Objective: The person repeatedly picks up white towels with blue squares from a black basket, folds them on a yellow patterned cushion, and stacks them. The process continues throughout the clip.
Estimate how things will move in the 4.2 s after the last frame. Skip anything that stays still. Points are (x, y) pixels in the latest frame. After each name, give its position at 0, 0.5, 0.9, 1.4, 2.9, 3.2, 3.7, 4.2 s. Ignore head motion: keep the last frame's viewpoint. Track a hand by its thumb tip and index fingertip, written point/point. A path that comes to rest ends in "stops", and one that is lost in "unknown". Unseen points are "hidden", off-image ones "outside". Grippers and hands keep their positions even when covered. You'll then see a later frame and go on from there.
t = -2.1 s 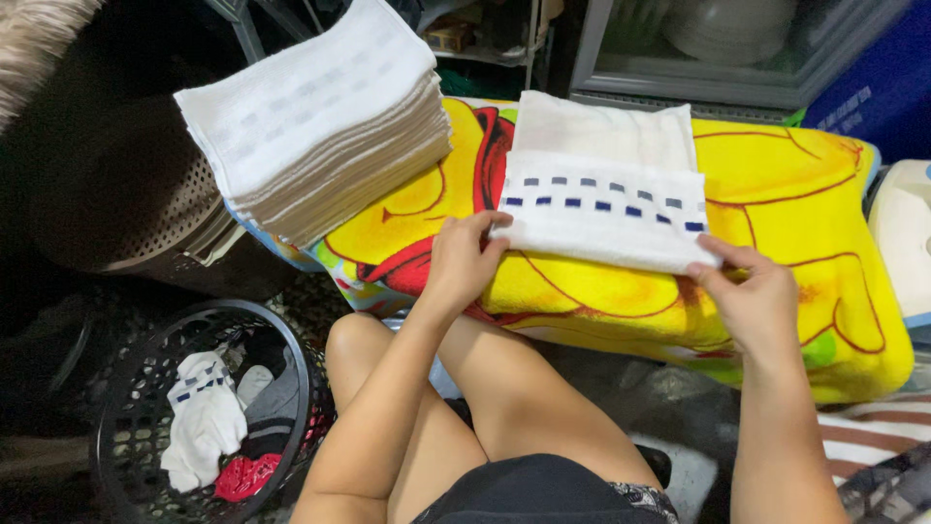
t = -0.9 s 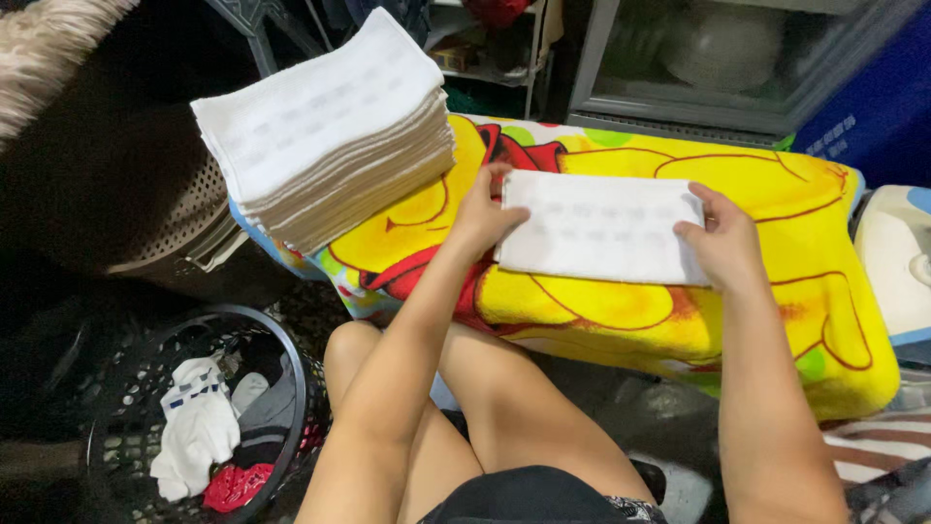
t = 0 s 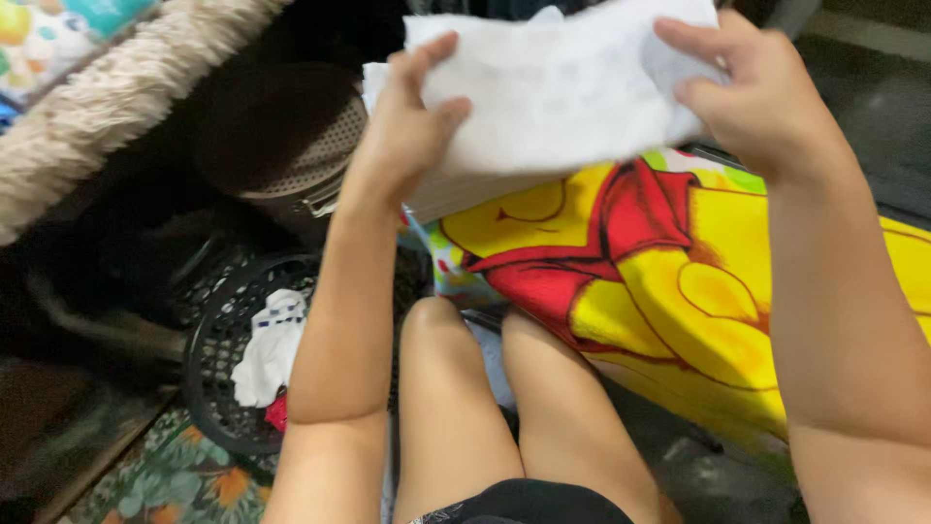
white towel with blue squares: (560, 90) (480, 80) stops
white towel with blue squares: (274, 344) (274, 344) (274, 344) (274, 344) (548, 265) (655, 279) (763, 288) (760, 285)
left hand: (468, 113)/(454, 47) (402, 113)/(384, 64) (454, 93)/(442, 61) (366, 127)/(346, 99) (463, 258)/(465, 236) (536, 231)/(547, 234) (644, 204)/(644, 173) (696, 265)/(726, 259)
right hand: (691, 95)/(663, 39) (564, 80)/(548, 50) (458, 81)/(461, 44) unknown

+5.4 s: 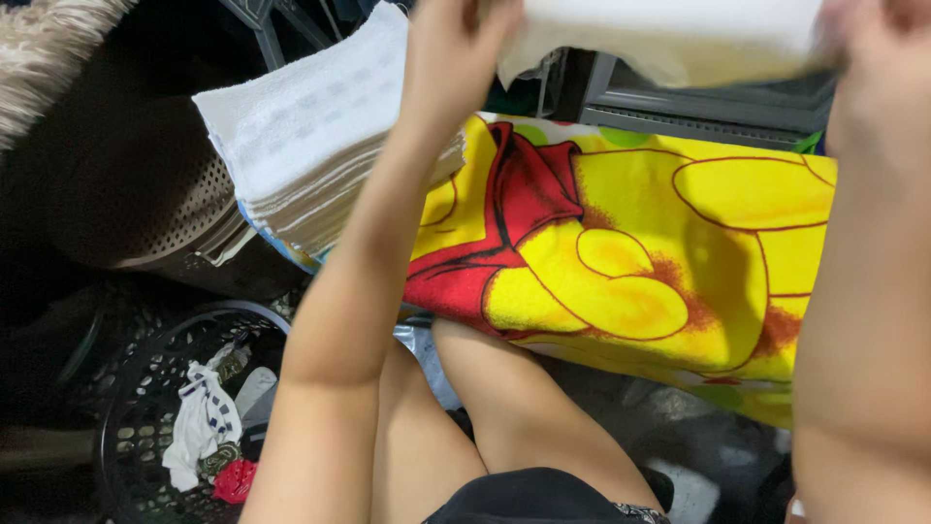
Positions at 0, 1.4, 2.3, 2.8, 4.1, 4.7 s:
white towel with blue squares: (669, 36) (612, 235) (590, 246) (316, 63) (334, 96) (334, 96)
left hand: (511, 25)/(504, 5) (512, 194)/(498, 170) (497, 254)/(497, 204) (200, 112)/(140, 60) (165, 291)/(125, 271) (215, 420)/(206, 411)
right hand: (842, 23)/outside (721, 196)/(738, 165) (644, 251)/(632, 221) (374, 29)/outside (199, 256)/(167, 228) (221, 376)/(191, 353)

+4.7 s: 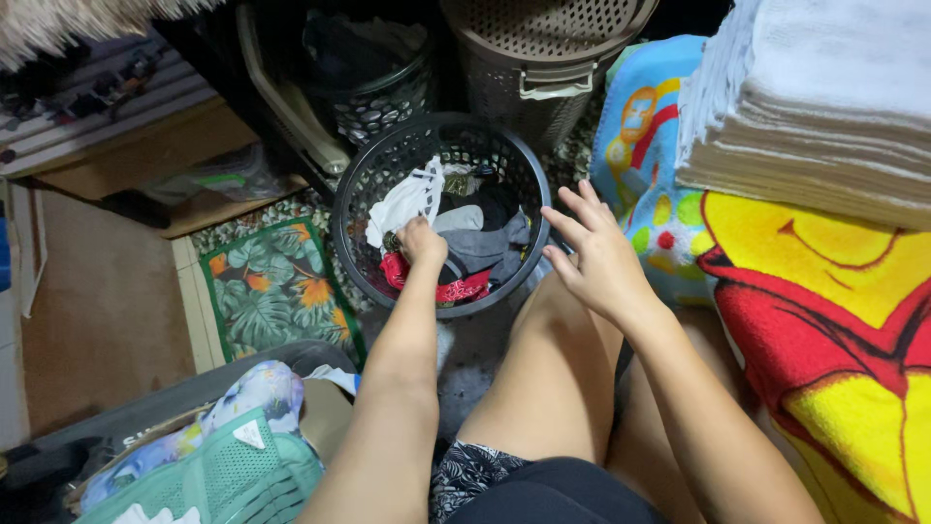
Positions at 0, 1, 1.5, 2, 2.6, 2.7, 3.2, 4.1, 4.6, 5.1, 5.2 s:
white towel with blue squares: (404, 204) (608, 233) outside outside outside outside outside outside outside outside outside
left hand: (430, 234)/(427, 220) (635, 252)/(669, 176) outside outside outside outside outside outside outside outside outside
right hand: (549, 253)/(547, 211) (636, 280)/(620, 254) outside outside outside outside outside outside outside outside outside

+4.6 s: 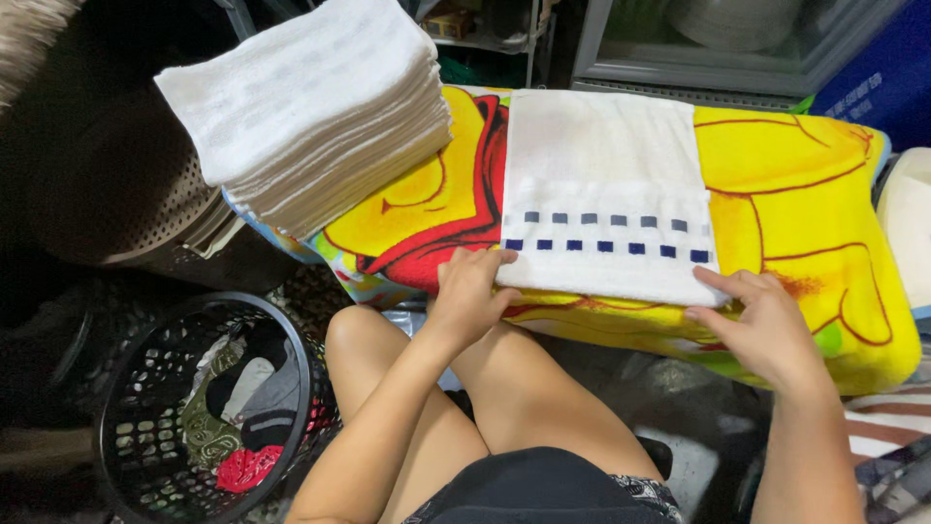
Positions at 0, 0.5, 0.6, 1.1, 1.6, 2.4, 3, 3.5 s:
white towel with blue squares: (605, 196) (608, 251) (609, 239) (611, 199) (605, 192) (310, 88) (290, 108) (290, 108)
left hand: (511, 286)/(510, 257) (495, 335)/(500, 323) (504, 315)/(506, 297) (530, 210)/(525, 167) (538, 201)/(539, 176) (219, 147)/(173, 102) (250, 122)/(232, 88) (145, 253)/(112, 232)
right hand: (694, 311)/(700, 275) (767, 352)/(753, 327) (770, 323)/(752, 295) (688, 212)/(693, 165) (667, 208)/(662, 178) (385, 57)/(339, 28) (268, 111)/(268, 68) (214, 178)/(189, 146)

